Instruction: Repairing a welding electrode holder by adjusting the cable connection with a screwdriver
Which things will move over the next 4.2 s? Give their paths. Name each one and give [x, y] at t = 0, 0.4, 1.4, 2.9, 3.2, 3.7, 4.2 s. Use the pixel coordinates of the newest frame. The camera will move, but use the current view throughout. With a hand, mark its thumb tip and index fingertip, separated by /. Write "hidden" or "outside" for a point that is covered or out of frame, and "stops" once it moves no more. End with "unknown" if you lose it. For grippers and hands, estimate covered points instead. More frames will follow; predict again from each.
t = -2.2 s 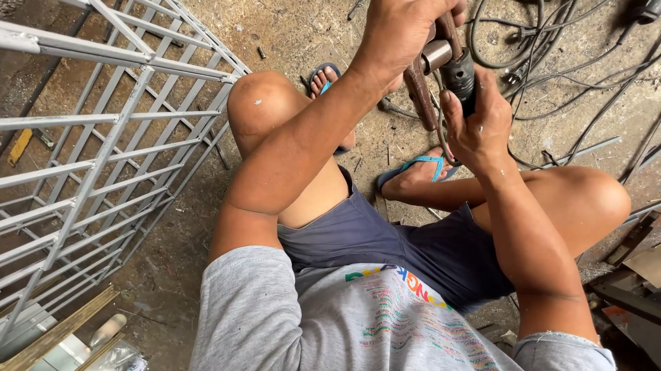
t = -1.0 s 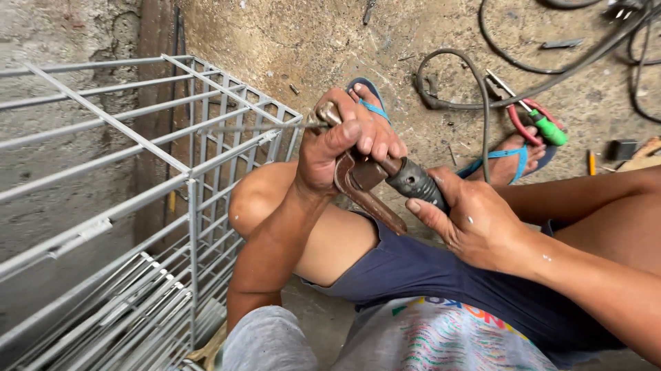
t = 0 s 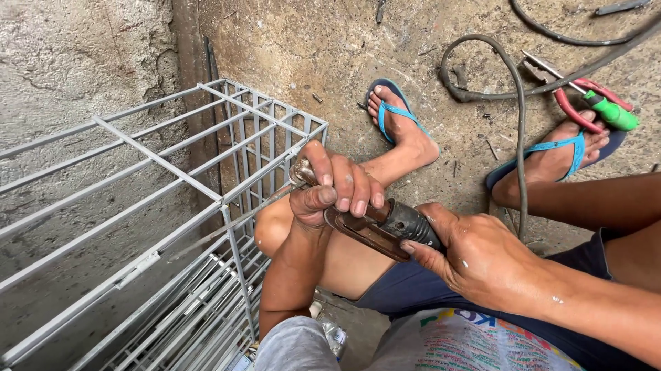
brown and black welding electrode holder: [380, 216] [398, 175] [378, 186] [382, 192] [382, 190] [383, 191] [390, 179]
left hand: [332, 194]/[328, 182] [358, 130]/[356, 125] [355, 147]/[338, 148] [346, 152]/[334, 150] [349, 150]/[335, 150] [351, 149]/[337, 151] [366, 139]/[358, 125]
right hand: [408, 249]/[423, 225] [419, 210]/[439, 198] [403, 208]/[409, 197] [406, 216]/[411, 207] [406, 213]/[413, 210] [405, 216]/[411, 211] [406, 205]/[409, 204]

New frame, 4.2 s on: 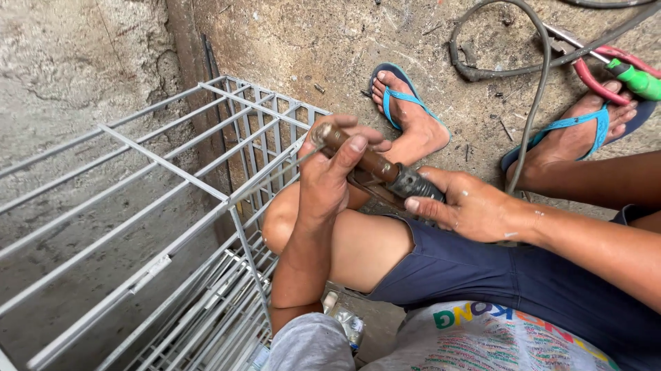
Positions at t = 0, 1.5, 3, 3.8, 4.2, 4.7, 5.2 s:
brown and black welding electrode holder: [390, 176] [376, 189] [368, 175] [379, 161] [368, 145] [368, 157] [385, 129]
left hand: [361, 139]/[353, 123] [342, 161]/[348, 147] [312, 155]/[325, 174] [334, 122]/[342, 137] [336, 101]/[350, 127] [320, 105]/[330, 116] [348, 72]/[355, 98]
right hand: [410, 201]/[413, 199] [409, 224]/[415, 214] [407, 186]/[411, 166] [407, 179]/[424, 156] [388, 169]/[399, 122] [409, 203]/[413, 200] [413, 177]/[416, 171]

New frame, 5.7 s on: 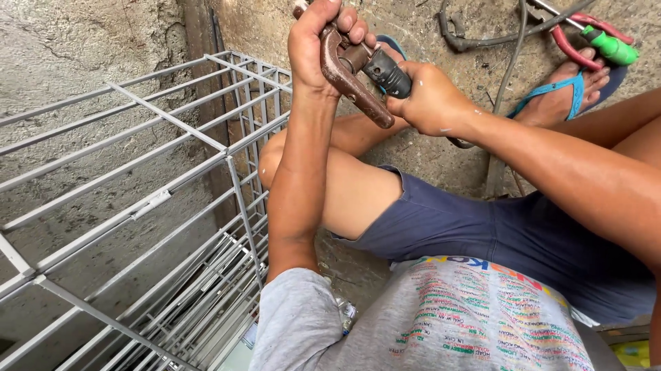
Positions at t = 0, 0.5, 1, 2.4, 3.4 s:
brown and black welding electrode holder: [362, 60] [363, 68] [351, 69] [383, 84] [370, 95]
left hand: outside/[335, 18] [339, 10]/[345, 31] [324, 11]/[324, 27] unknown
right hand: [386, 103]/[388, 89] [388, 108]/[392, 93] [374, 115]/[385, 107] [400, 95]/[424, 115] [415, 148]/[436, 147]

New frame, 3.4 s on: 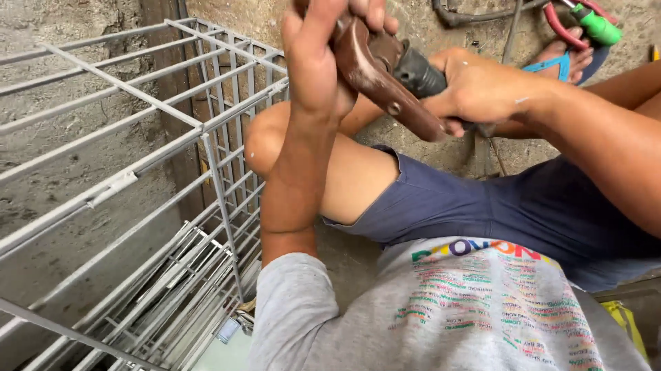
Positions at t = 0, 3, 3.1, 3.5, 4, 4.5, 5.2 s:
brown and black welding electrode holder: [386, 60] [381, 46] [387, 52] [401, 83] [379, 58] [363, 74] [351, 53]
left hand: outside/[359, 19] [343, 10]/[342, 32] unknown
right hand: [423, 120]/[446, 118] [399, 83]/[415, 87] [400, 83]/[415, 83] [397, 92]/[420, 93] [394, 98]/[415, 100] [391, 123]/[372, 120] [396, 103]/[392, 73]

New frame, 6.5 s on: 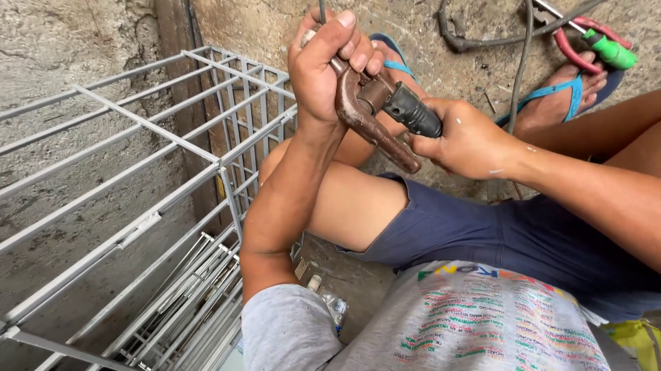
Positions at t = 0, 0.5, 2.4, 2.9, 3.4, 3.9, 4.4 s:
brown and black welding electrode holder: [378, 95] [383, 95] [210, 100] [196, 119] [168, 159] [181, 143] [186, 133]
green-handled screwdriver: [591, 36] [591, 36] [586, 35] [479, 77] [483, 73] [496, 71] [488, 66]
left hand: [349, 20]/[338, 41] [355, 21]/[345, 38] [145, 108]/[153, 82] [137, 119]/[166, 113] [116, 170]/[172, 143] [130, 160]/[163, 125] [148, 142]/[146, 88]
right hand: [415, 142]/[419, 137] [418, 137]/[418, 127] [556, 48]/[583, 39] [490, 79]/[502, 66] [498, 76]/[501, 69] [505, 75]/[507, 71] [494, 68]/[508, 57]

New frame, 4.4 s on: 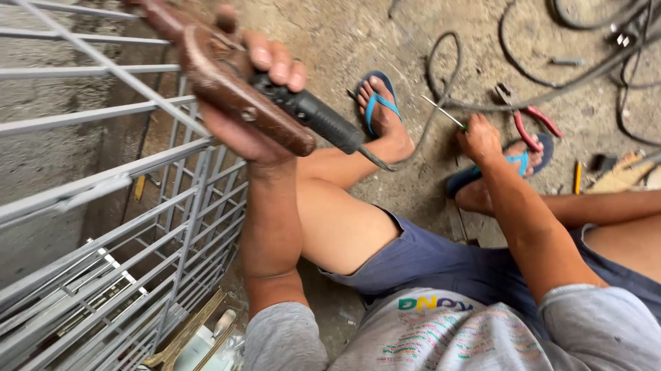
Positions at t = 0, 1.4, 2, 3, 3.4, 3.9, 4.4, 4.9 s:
brown and black welding electrode holder: [253, 85] [389, 86] [398, 80] [436, 57] [412, 70] [435, 67] [430, 67] [421, 73]
green-handled screwdriver: [464, 128] [574, 48] [545, 67] [527, 64] [633, 35] outside outside outside
left hand: [207, 78]/[232, 19] [381, 105]/[375, 105] [394, 109]/[394, 96] [427, 101]/[445, 40] [424, 124]/[430, 65] [437, 120]/[450, 48] [433, 116]/[445, 47] [427, 119]/[441, 63]
right hand: [460, 133]/[471, 127] [447, 91]/[470, 71] [438, 135]/[442, 108] [428, 123]/[444, 107] [560, 110]/[588, 67] outside outside outside

